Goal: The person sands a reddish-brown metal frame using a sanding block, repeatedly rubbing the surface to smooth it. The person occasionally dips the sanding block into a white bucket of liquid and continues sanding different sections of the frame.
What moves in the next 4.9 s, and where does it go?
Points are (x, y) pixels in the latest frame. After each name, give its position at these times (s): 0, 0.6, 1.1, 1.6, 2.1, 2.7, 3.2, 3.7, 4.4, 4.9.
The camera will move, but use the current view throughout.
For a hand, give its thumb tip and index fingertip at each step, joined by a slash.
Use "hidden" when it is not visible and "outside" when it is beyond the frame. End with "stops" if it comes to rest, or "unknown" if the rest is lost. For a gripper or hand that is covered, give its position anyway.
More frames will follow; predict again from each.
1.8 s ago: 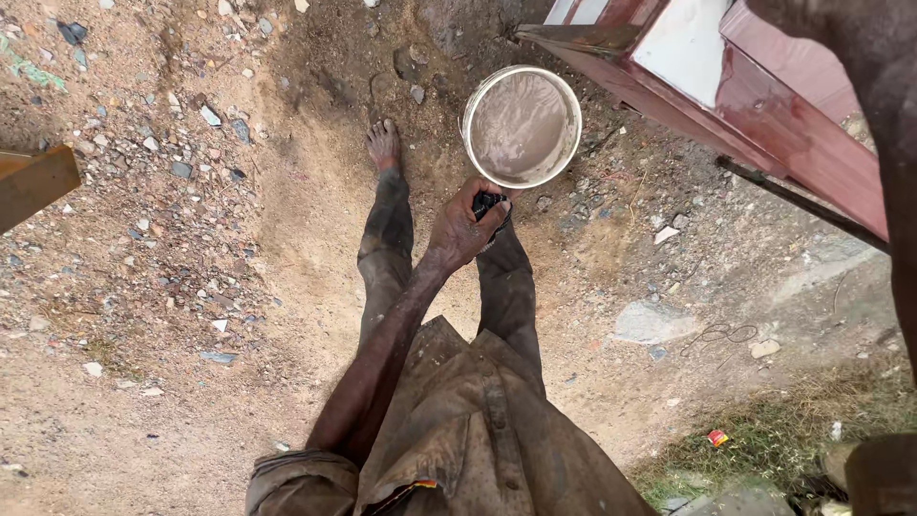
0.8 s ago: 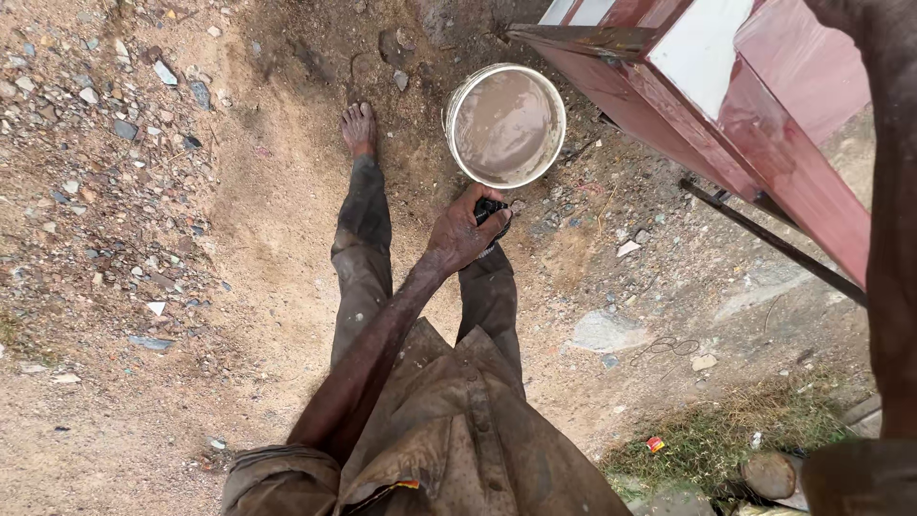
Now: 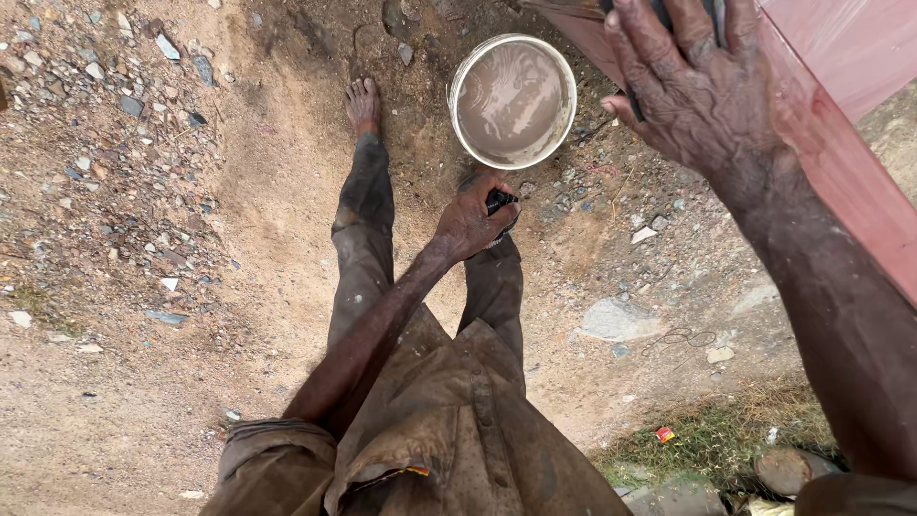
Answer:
black sanding block: (662, 36) (747, 123) (743, 127) (701, 51) (727, 55) outside (687, 1) (683, 13) (658, 60) (733, 118)
dark striped rag: (500, 202) (490, 209) (482, 203) (489, 205) (492, 205) (488, 213) (485, 209) (487, 216) (494, 211) (485, 208)
left hand: (515, 209)/(505, 193) (512, 215)/(501, 200) (503, 209)/(493, 196) (504, 213)/(494, 202) (509, 212)/(498, 197) (505, 221)/(495, 206) (502, 218)/(492, 202) (503, 224)/(494, 208) (507, 221)/(497, 204) (505, 216)/(494, 201)
right hand: (630, 129)/(650, 48) (659, 150)/(669, 84) (672, 164)/(681, 104) (637, 104)/(717, 42) (628, 94)/(711, 37) (616, 21)/outside outside (587, 30)/outside (610, 117)/(672, 54) (646, 125)/(720, 61)

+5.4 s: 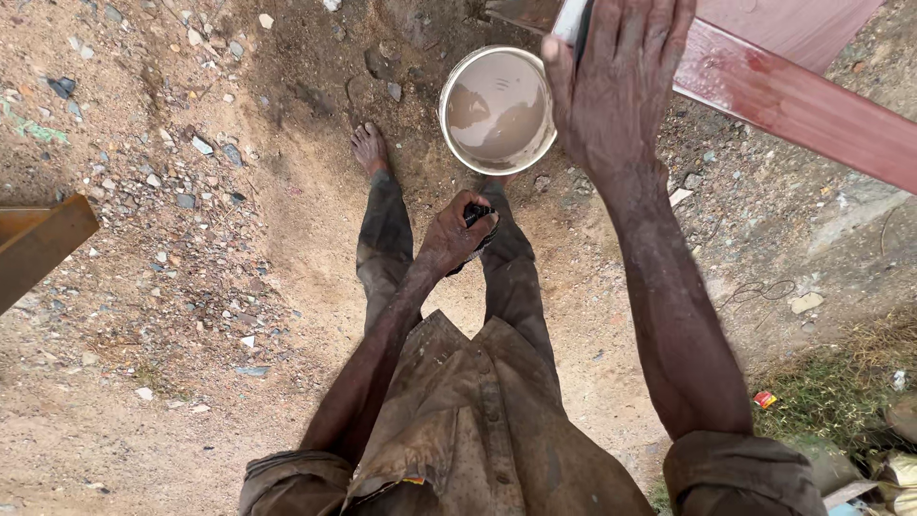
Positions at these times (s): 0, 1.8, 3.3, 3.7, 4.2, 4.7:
black sanding block: (619, 22) hidden (648, 40) (704, 18) (640, 15) (634, 24)
dark striped rag: (477, 216) (478, 219) (463, 216) (443, 223) (390, 209) (348, 183)
left hand: (496, 219)/(484, 207) (497, 223)/(485, 212) (478, 221)/(466, 207) (457, 225)/(444, 210) (402, 208)/(391, 196) (365, 184)/(355, 170)

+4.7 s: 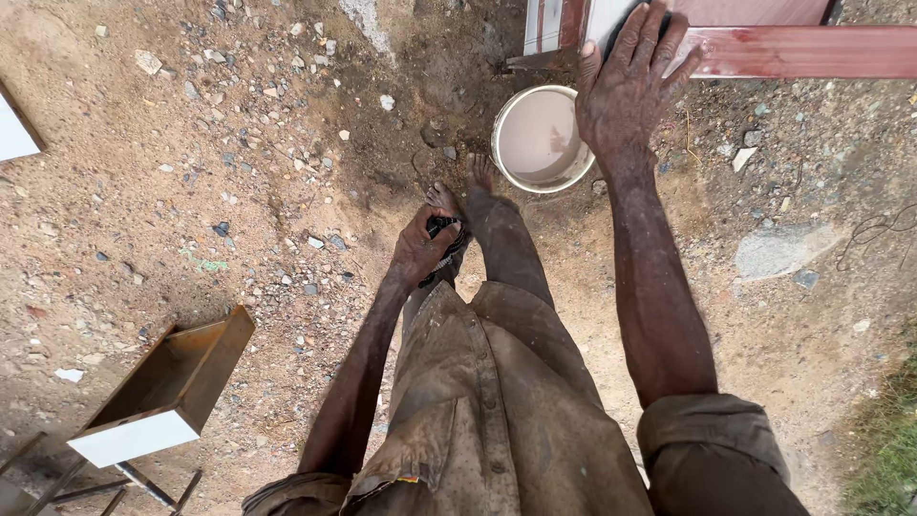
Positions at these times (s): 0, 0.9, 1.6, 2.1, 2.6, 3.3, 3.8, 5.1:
black sanding block: (642, 36) (619, 111) (563, 143) (539, 109) (539, 171) (503, 127) (500, 248) (371, 226)
dark striped rag: (444, 231) outside (571, 18) (576, 39) (574, 50) (568, 64) hidden hidden
left hand: (457, 227)/(446, 219) outside (571, 35)/(607, 22) (571, 63)/(603, 47) (568, 71)/(602, 55) (563, 88)/(594, 75) unknown
right hand: (596, 39)/outside (569, 82)/(626, 94) (538, 88)/(563, 133) (530, 70)/(557, 117) (523, 107)/(548, 151) (488, 106)/(519, 150) (474, 218)/(494, 242) (395, 234)/(380, 227)

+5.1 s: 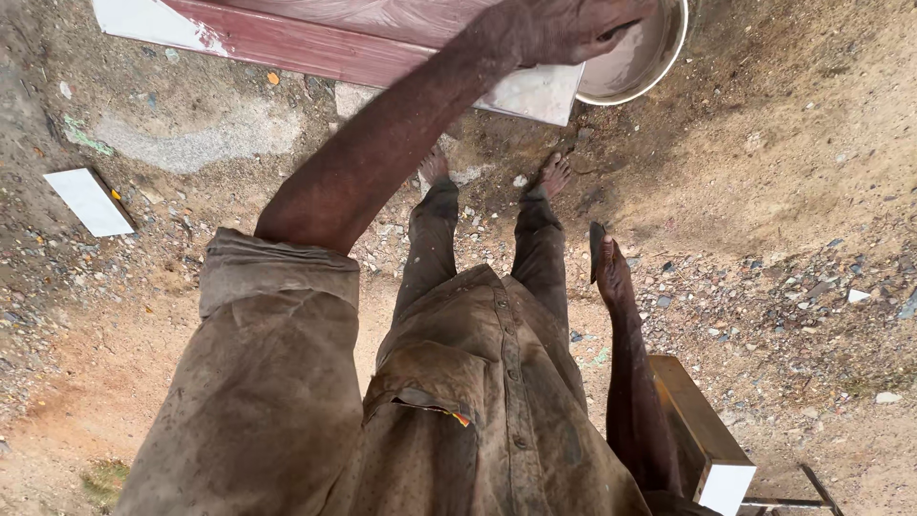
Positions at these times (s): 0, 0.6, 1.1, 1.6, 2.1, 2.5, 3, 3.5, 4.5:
black sanding block: (596, 249) (581, 234) (603, 227) (598, 91) (588, 80) (615, 83) (616, 76) (538, 104) (610, 82)
dark striped rag: hidden (462, 67) (386, 83) (453, 61) (467, 70) (469, 81) (475, 74) (469, 70) (465, 78)
right hand: (613, 236)/(603, 235) (592, 222)/(590, 216) (612, 224)/(625, 201) (533, 119)/(578, 75) (523, 107)/(575, 65) (535, 105)/(588, 66) (530, 98)/(586, 60) (515, 109)/(569, 69) (525, 110)/(580, 70)

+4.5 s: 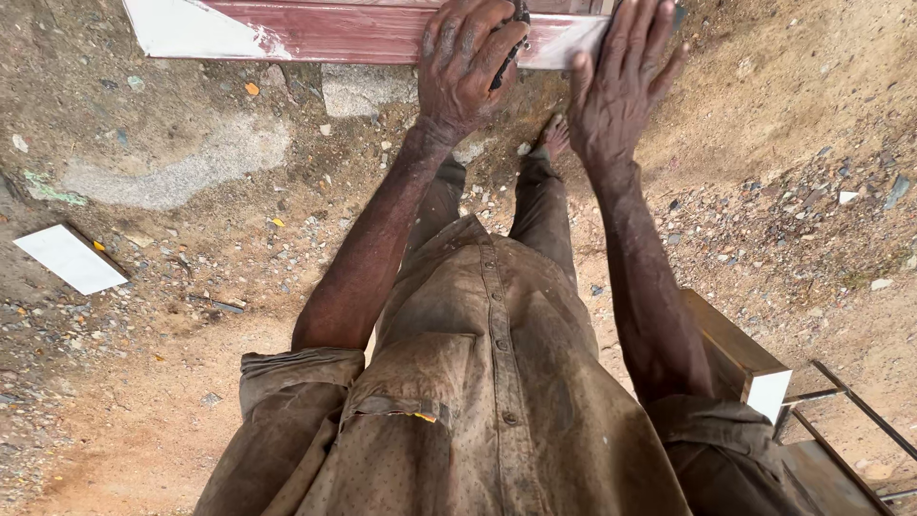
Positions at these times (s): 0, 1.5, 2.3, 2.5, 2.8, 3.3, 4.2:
black sanding block: (648, 23) (667, 157) (660, 189) (642, 203) (632, 185) (632, 205) (610, 138)
dark striped rag: (510, 43) (520, 24) (539, 38) (544, 42) (550, 46) (492, 67) (566, 140)
left hand: (509, 50)/(518, 21) (561, 19)/outside unknown
right hand: (563, 67)/(610, 17) (662, 177)/(675, 147) (679, 184)/(664, 166) (658, 193)/(643, 181) (651, 179)/(634, 171) (650, 191)/(632, 182) (618, 145)/(617, 136)

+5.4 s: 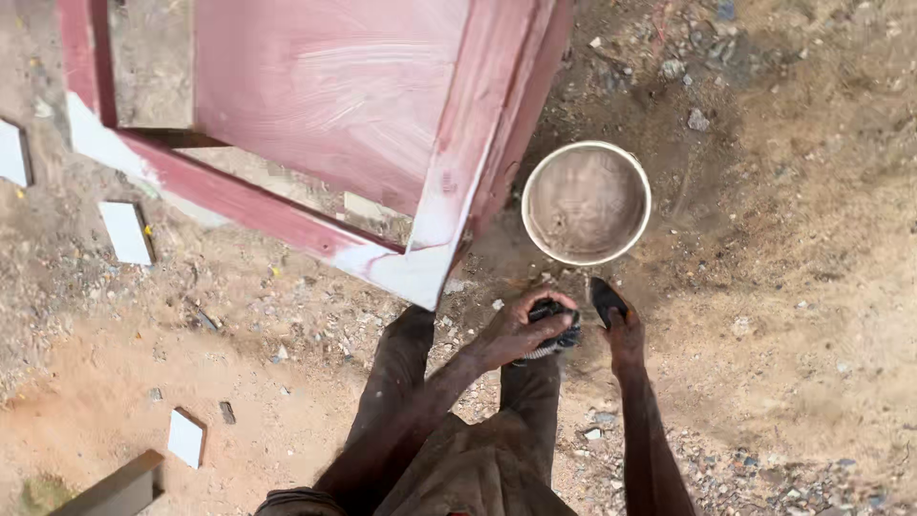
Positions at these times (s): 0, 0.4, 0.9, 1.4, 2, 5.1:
black sanding block: (606, 301) (617, 341) (514, 392) (469, 388) (344, 282) hidden
dark striped rag: (552, 324) (292, 237) (240, 105) (207, 157) (172, 212) (151, 149)
left hand: (567, 318)/(571, 305) (313, 240)/(306, 208) (269, 126)/(247, 107) unknown
right hand: (608, 299)/(611, 287) (615, 330)/(623, 320) (511, 387)/(526, 376) (469, 385)/(480, 373) (331, 295)/(355, 263) (109, 165)/(163, 124)

